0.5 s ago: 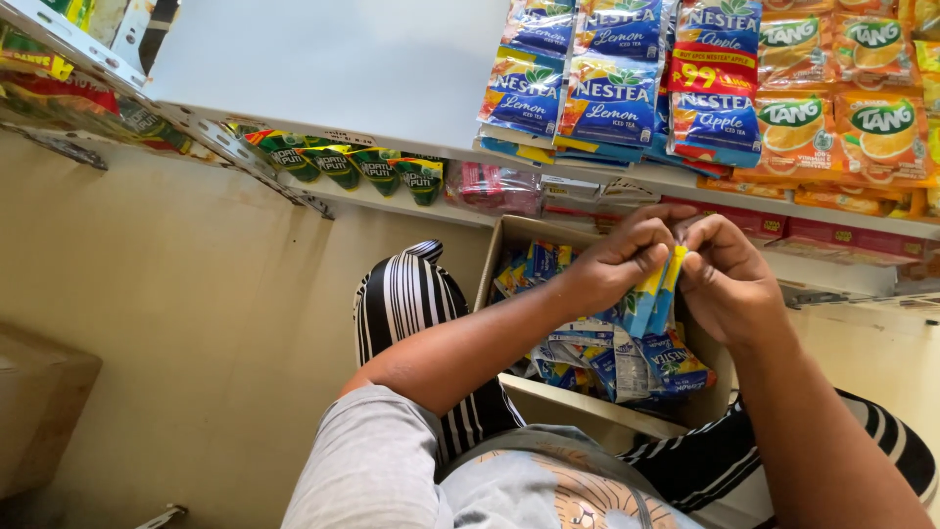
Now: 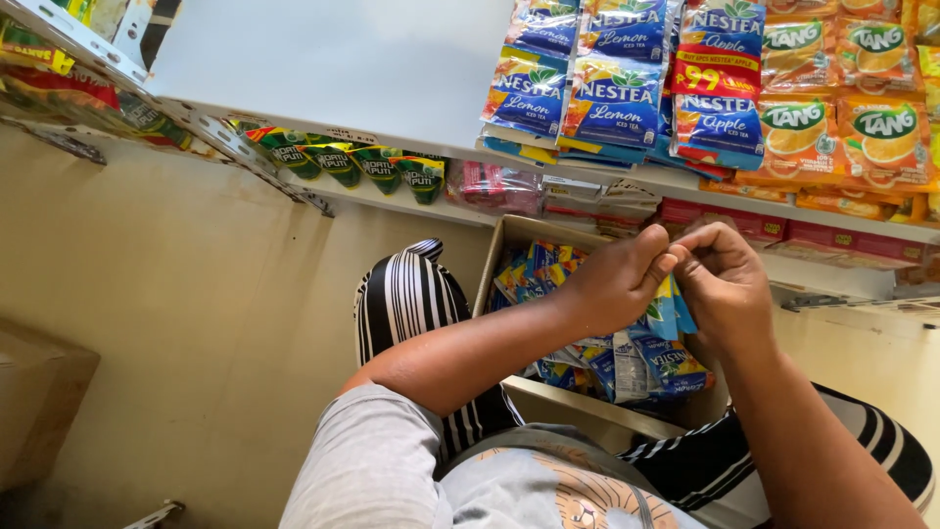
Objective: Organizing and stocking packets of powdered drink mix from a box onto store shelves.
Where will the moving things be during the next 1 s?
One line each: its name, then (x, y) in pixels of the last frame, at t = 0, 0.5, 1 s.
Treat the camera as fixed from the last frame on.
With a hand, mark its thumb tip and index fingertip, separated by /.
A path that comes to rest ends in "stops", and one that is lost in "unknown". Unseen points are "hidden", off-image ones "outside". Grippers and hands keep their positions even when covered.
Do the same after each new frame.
bunch of blue and yellow Nestea packets: (668, 309) (610, 258) (699, 238)
left hand: (677, 260)/(660, 257) (583, 185)/(585, 195) (644, 234)/(649, 224)
right hand: (681, 252)/(686, 246) (606, 292)/(627, 241) (679, 253)/(696, 219)

